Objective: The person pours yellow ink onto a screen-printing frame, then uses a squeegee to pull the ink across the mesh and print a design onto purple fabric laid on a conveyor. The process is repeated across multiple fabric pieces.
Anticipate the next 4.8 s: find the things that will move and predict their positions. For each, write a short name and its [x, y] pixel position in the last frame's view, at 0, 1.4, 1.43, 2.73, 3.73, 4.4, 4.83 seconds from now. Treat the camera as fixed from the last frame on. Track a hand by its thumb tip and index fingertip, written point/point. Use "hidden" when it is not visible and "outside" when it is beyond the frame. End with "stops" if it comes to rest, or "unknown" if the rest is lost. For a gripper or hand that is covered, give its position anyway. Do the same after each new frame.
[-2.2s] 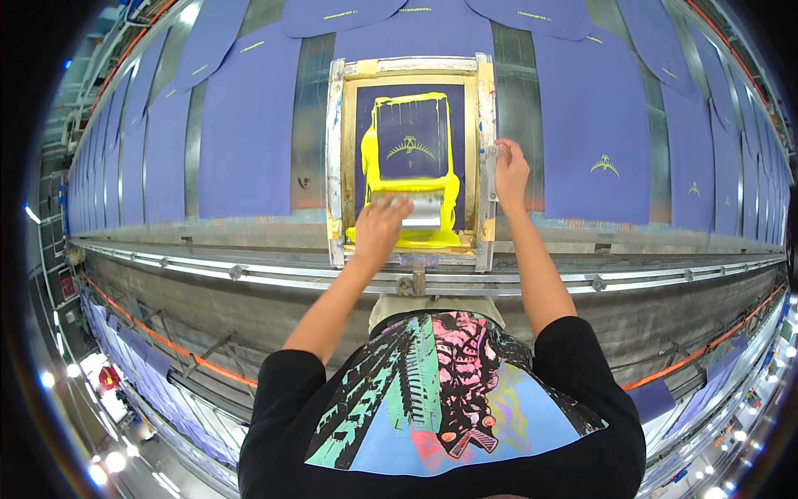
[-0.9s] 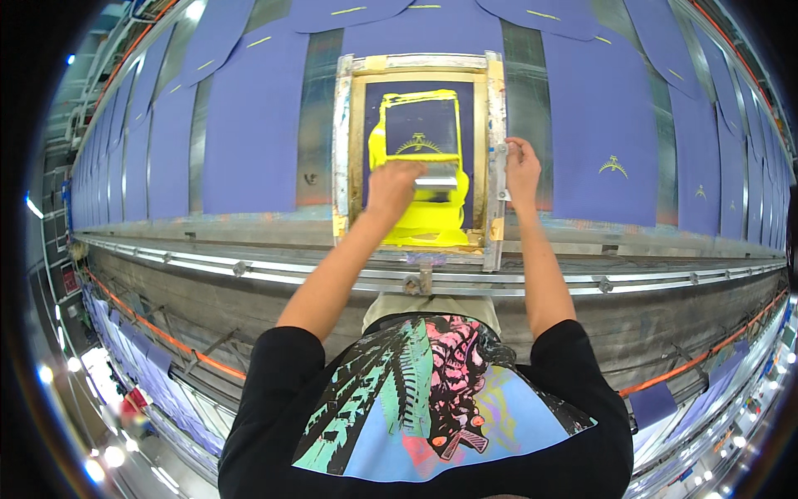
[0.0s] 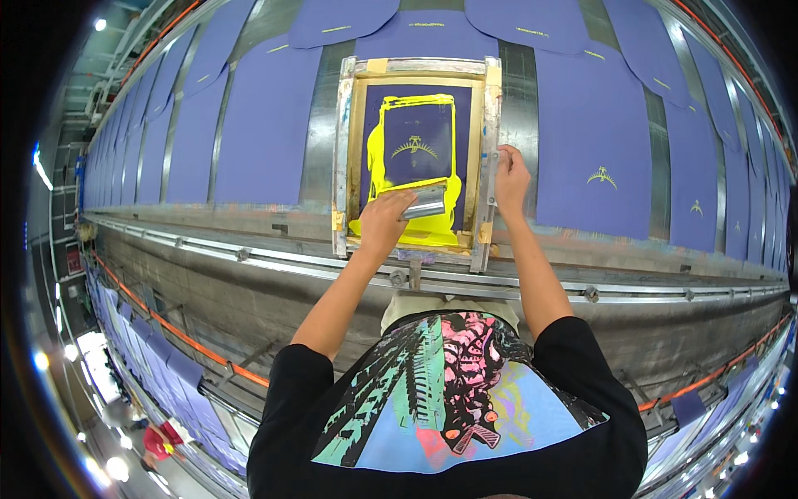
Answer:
wooden screen-printing frame: [416, 162] [416, 161] [417, 161] [271, 155] [279, 156] [283, 157] [223, 156]
metal-handled squeegee: [413, 201] [420, 109] [422, 116] [260, 200] [269, 173] [271, 181] [216, 185]
left hand: [404, 216]/[416, 198] [406, 117]/[417, 108] [406, 120]/[418, 110] [251, 214]/[256, 196] [261, 171]/[270, 166] [264, 183]/[272, 176] [213, 192]/[215, 179]
right hand: [506, 153]/[502, 150] [503, 155]/[501, 152] [504, 154]/[501, 151] [326, 142]/[328, 140] [337, 145]/[340, 143] [342, 142]/[344, 140] [261, 139]/[264, 136]

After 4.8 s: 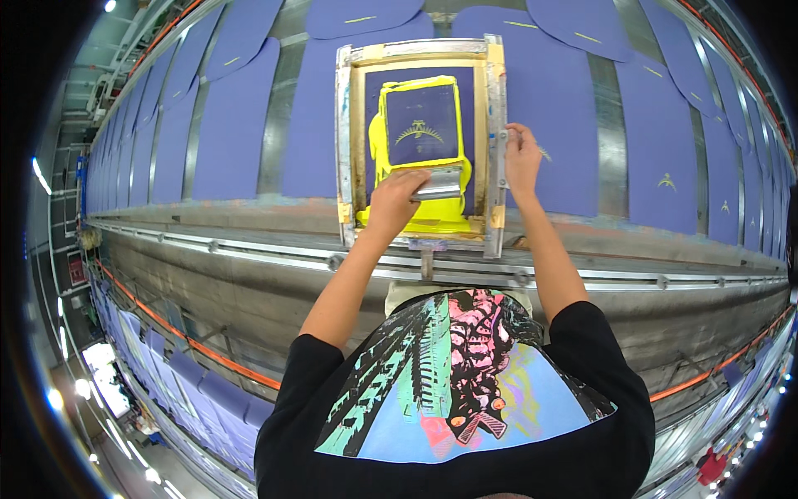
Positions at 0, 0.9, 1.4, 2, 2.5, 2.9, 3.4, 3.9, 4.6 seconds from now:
wooden screen-printing frame: [420, 142] [356, 153] [359, 151] [365, 153] [302, 150] [235, 159] [237, 159] [241, 161] [241, 165]
metal-handled squeegee: [426, 183] [351, 122] [348, 178] [363, 161] [296, 184] [235, 192] [232, 193] [241, 158] [243, 148]
left hand: [416, 194]/[428, 175] [338, 131]/[350, 118] [336, 180]/[351, 170] [348, 165]/[363, 157] [287, 196]/[295, 177] [228, 203]/[232, 187] [222, 202]/[228, 189] [229, 164]/[238, 154] [234, 152]/[242, 144]
right hand: [512, 132]/[508, 129] [438, 138]/[436, 135] [442, 140]/[440, 138] [447, 138]/[445, 137] [370, 122]/[370, 120] [279, 141]/[281, 139] [278, 145]/[280, 142] [284, 145]/[288, 143] [283, 144]/[287, 141]

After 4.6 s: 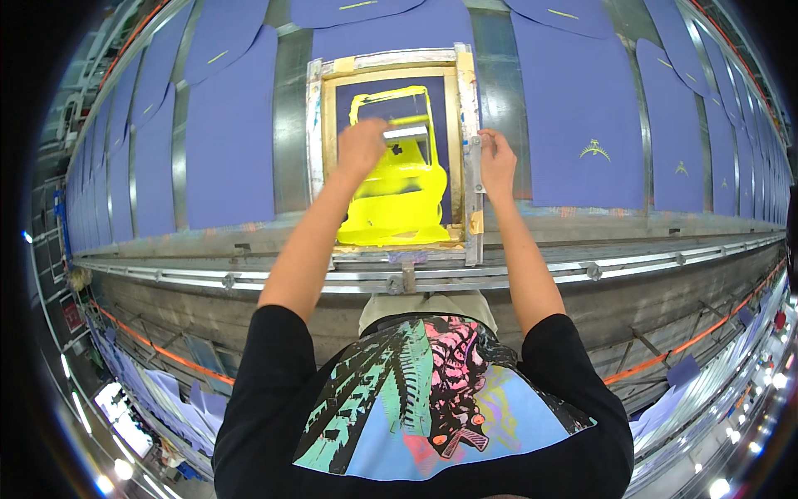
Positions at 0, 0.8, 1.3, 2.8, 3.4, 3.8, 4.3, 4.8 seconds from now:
wooden screen-printing frame: [395, 156] [395, 157] [402, 161] [400, 162] [263, 169] [235, 172] [243, 171] [247, 169]
metal-handled squeegee: [395, 132] [403, 199] [398, 225] [404, 187] [265, 204] [232, 218] [234, 131] [242, 183]
left hand: [377, 137]/[391, 126] [392, 211]/[405, 191] [386, 236]/[400, 216] [392, 192]/[407, 182] [258, 216]/[264, 198] [228, 233]/[230, 214] [222, 143]/[233, 132] [233, 191]/[241, 179]
right hand: [485, 136]/[484, 133] [483, 141]/[479, 138] [490, 146]/[486, 142] [489, 143]/[486, 141] [329, 143]/[331, 139] [288, 150]/[289, 147] [292, 150]/[296, 147] [299, 149]/[302, 147]

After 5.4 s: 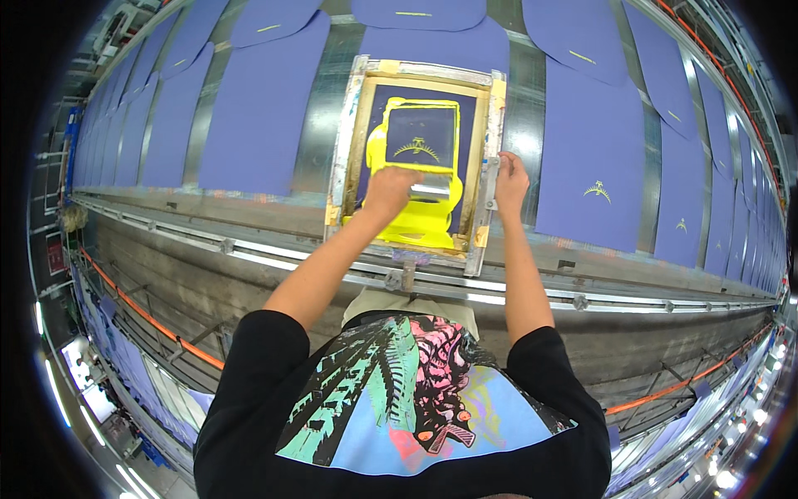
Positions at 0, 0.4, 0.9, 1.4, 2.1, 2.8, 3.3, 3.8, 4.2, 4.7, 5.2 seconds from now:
wooden screen-printing frame: [416, 162] [420, 162] [420, 167] [420, 166] [422, 161] [419, 161] [419, 163] [419, 167] [414, 171] [421, 174] [419, 181]
metal-handled squeegee: [418, 186] [423, 208] [414, 211] [421, 163] [425, 135] [413, 203] [413, 203] [403, 224] [426, 128] [425, 142] [416, 204]
left hand: [405, 186]/[419, 178] [409, 220]/[426, 201] [401, 220]/[417, 202] [405, 171]/[418, 160] [409, 143]/[423, 132] [400, 207]/[416, 195] [399, 212]/[416, 197] [387, 232]/[408, 220] [410, 130]/[424, 124] [410, 148]/[425, 138] [403, 201]/[420, 193]
right hand: [505, 158]/[501, 156] [512, 156]/[509, 154] [505, 168]/[502, 164] [508, 170]/[505, 167] [507, 168]/[505, 165] [510, 158]/[509, 156] [499, 171]/[495, 167] [499, 175]/[496, 172] [494, 178]/[492, 174] [500, 184]/[497, 181] [501, 186]/[498, 182]

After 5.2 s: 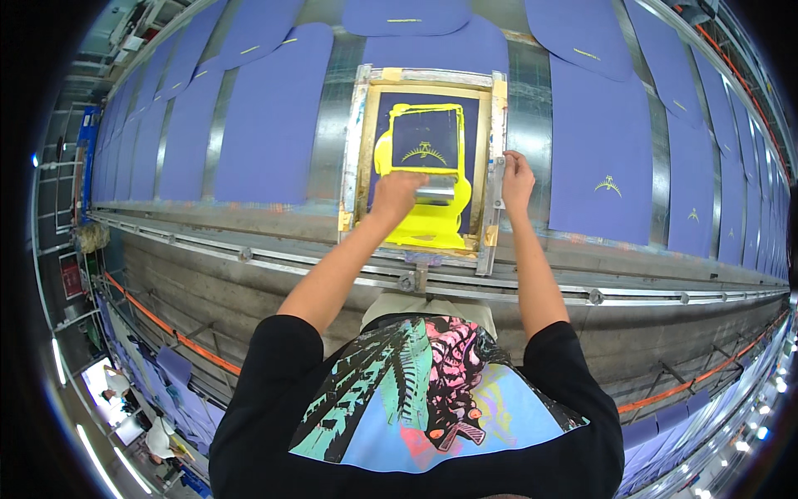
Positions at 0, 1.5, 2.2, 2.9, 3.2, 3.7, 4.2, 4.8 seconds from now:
wooden screen-printing frame: [424, 167] [270, 153] [268, 152] [247, 150] [197, 151] [205, 155] [205, 159] [213, 159]
metal-handled squeegee: [424, 190] [271, 115] [274, 107] [240, 182] [195, 185] [198, 195] [208, 135] [212, 147]
left hand: [410, 189]/[425, 178] [260, 122]/[271, 113] [263, 115]/[274, 106] [234, 191]/[240, 177] [191, 195]/[196, 182] [191, 205]/[194, 191] [202, 145]/[208, 134] [205, 157]/[210, 146]
right hand: [510, 156]/[507, 153] [327, 135]/[328, 135] [323, 135]/[326, 133] [287, 125]/[292, 123] [229, 144]/[232, 141] [232, 149]/[234, 146] [231, 151]/[233, 149] [238, 152]/[243, 150]

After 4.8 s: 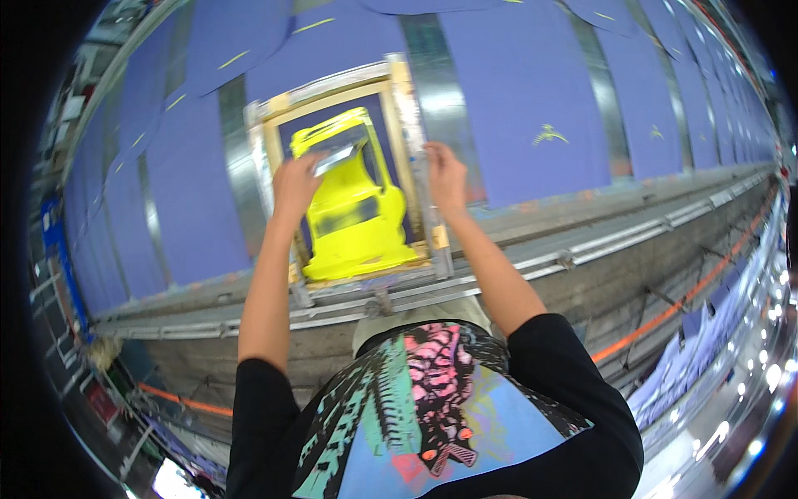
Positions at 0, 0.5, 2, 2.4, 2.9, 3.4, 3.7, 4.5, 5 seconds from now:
wooden screen-printing frame: [349, 178] [341, 180] [232, 212] [239, 198] [242, 200] [241, 202] [240, 200] [222, 230] [227, 233]
metal-handled squeegee: [328, 161] [347, 193] [229, 279] [225, 286] [221, 288] [218, 287] [216, 287] [227, 262] [222, 269]
left hand: [315, 183]/[321, 161] [331, 200]/[344, 185] [222, 280]/[222, 272] [215, 288]/[219, 277] [213, 289]/[217, 279] [214, 290]/[214, 279] [215, 290]/[214, 278] [224, 281]/[223, 262] [218, 279]/[223, 264]
right hand: [428, 151]/[426, 147] [428, 142]/[425, 140] [260, 214]/[260, 206] [256, 218]/[256, 210] [256, 220]/[255, 211] [253, 223]/[253, 212] [252, 224]/[252, 213] [262, 206]/[262, 202] [267, 192]/[268, 188]

